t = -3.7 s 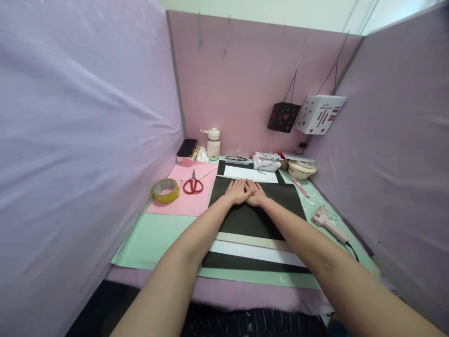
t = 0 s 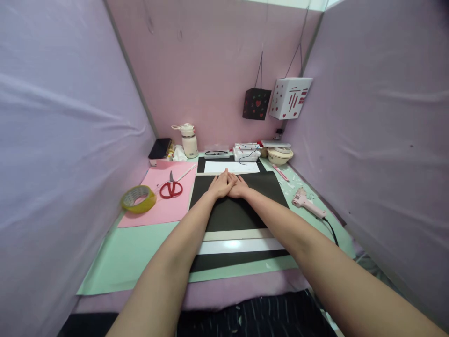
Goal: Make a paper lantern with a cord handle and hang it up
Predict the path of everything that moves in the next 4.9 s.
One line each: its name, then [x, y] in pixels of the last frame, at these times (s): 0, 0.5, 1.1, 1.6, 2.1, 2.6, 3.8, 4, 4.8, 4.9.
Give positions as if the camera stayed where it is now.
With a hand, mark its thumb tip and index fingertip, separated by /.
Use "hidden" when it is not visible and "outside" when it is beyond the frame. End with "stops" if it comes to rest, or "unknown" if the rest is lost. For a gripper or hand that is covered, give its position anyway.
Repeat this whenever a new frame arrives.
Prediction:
folded black paper sheet: [237, 200] [238, 203] [238, 203] [238, 202] [239, 202] [240, 203] [238, 184] [234, 188] [232, 190] [231, 190]
right hand: [221, 190]/[222, 175] [230, 189]/[231, 180] [247, 181]/[255, 173] [253, 179]/[261, 173] [254, 179]/[264, 173] [254, 178]/[263, 173] [269, 186]/[268, 192] [257, 200]/[255, 200] [250, 206]/[247, 210] [249, 208]/[246, 211]

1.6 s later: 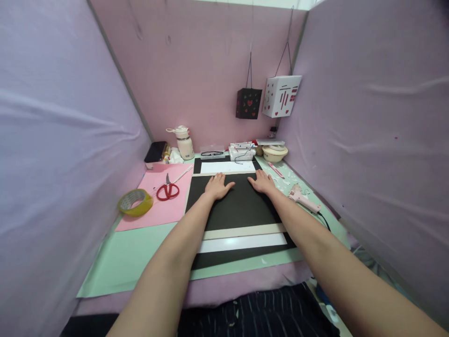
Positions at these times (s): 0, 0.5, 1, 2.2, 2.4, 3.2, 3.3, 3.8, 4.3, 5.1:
folded black paper sheet: [235, 201] [236, 200] [237, 201] [229, 182] [227, 187] [224, 189] [224, 189] [222, 189] [223, 189] [227, 188]
right hand: [249, 177]/[257, 171] [250, 177]/[260, 171] [249, 176]/[258, 171] [259, 183]/[259, 189] [250, 198]/[247, 197] [243, 204]/[240, 208] [241, 205]/[239, 209] [247, 204]/[245, 207] [259, 202]/[257, 207] [275, 202]/[274, 208]

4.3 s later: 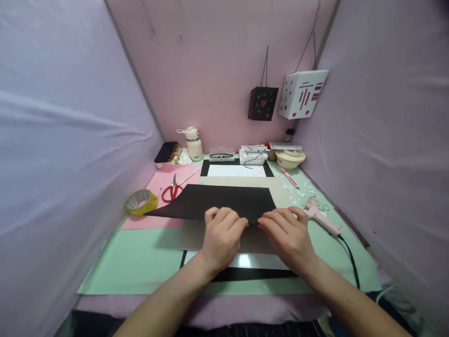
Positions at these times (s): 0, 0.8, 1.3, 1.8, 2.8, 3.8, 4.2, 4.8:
folded black paper sheet: [223, 199] [228, 200] [230, 199] [233, 201] [233, 204] [240, 208] [230, 209] [229, 214]
left hand: [245, 219]/[248, 225] [265, 222]/[266, 226] [271, 224]/[273, 229] [256, 221]/[261, 221] [231, 216]/[232, 219] [205, 226]/[204, 231] [190, 229]/[189, 238] [180, 243]/[185, 245]
right hand: [263, 220]/[260, 225] [283, 223]/[281, 230] [286, 227]/[290, 233] [300, 223]/[304, 227] [254, 218]/[251, 215] [226, 223]/[224, 229] [210, 227]/[210, 233] [199, 241]/[198, 247]

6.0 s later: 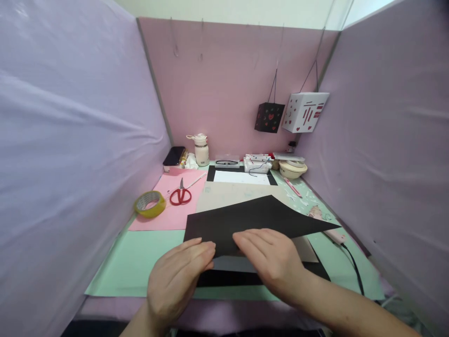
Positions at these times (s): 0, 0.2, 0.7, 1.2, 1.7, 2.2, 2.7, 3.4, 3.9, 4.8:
folded black paper sheet: [246, 221] [249, 223] [248, 208] [253, 216] [255, 190] [243, 171] [259, 168] [247, 218] [247, 220] [244, 223]
left hand: [204, 260]/[214, 254] [192, 260]/[205, 252] [185, 212]/[184, 215] [192, 216]/[195, 219] [252, 161]/[251, 141] [263, 131]/[258, 135] [216, 132]/[204, 138] [190, 254]/[203, 247] [187, 236]/[197, 254] [198, 234]/[201, 230]
right hand: [247, 246]/[236, 241] [264, 239]/[250, 236] [273, 185]/[279, 178] [284, 184]/[293, 190] [298, 158]/[304, 165] [319, 144]/[322, 151] [355, 144]/[351, 150] [318, 251]/[304, 241] [320, 255]/[310, 244] [307, 231]/[305, 237]

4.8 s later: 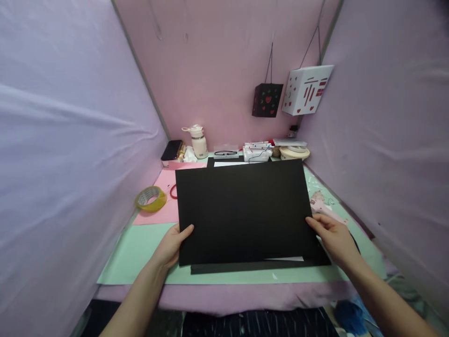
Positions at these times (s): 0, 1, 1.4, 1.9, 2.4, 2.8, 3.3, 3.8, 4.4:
folded black paper sheet: [243, 213] [229, 215] [240, 211] stops
pink utility knife: hidden [290, 167] [318, 170] [275, 248] [282, 261] [281, 263] [280, 263] [291, 259] [338, 248]
left hand: [197, 226]/[200, 222] [196, 215]/[195, 211] [205, 210]/[191, 193] [267, 242]/[270, 242] [291, 264]/[287, 262] [295, 274]/[291, 270] [295, 280]/[292, 277] [299, 276]/[300, 268] [295, 250]/[288, 221]
right hand: [306, 218]/[304, 223] [284, 155]/[286, 159] [311, 167]/[319, 163] [286, 262]/[282, 257] [290, 278]/[276, 276] [290, 277]/[293, 296] [288, 273]/[297, 303] [304, 267]/[307, 289] [343, 251]/[343, 264]

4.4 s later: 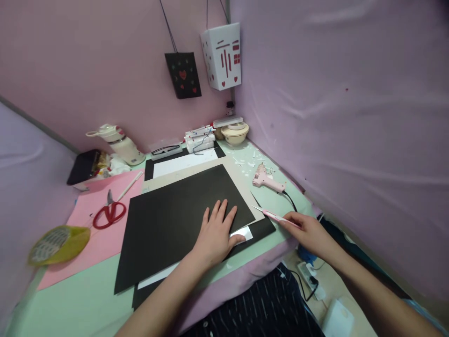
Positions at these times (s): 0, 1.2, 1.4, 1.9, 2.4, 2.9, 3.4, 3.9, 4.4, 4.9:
folded black paper sheet: [184, 215] [190, 210] [191, 208] hidden hidden hidden [191, 205] [192, 205] [193, 207] [195, 207]
pink utility knife: [278, 218] [280, 224] [280, 221] [277, 216] [279, 220] [275, 222] [269, 226] [257, 230] [268, 223] [263, 226]
left hand: [243, 236]/[236, 208] [247, 235]/[251, 215] [253, 251]/[256, 218] unknown
right hand: [280, 220]/[284, 230] [289, 226]/[285, 229] [291, 224]/[288, 225] [287, 220]/[278, 216] [287, 223]/[278, 219] [284, 227]/[274, 221] [278, 231]/[268, 224] [267, 238]/[256, 230] [278, 227]/[268, 221] [273, 231]/[261, 223]

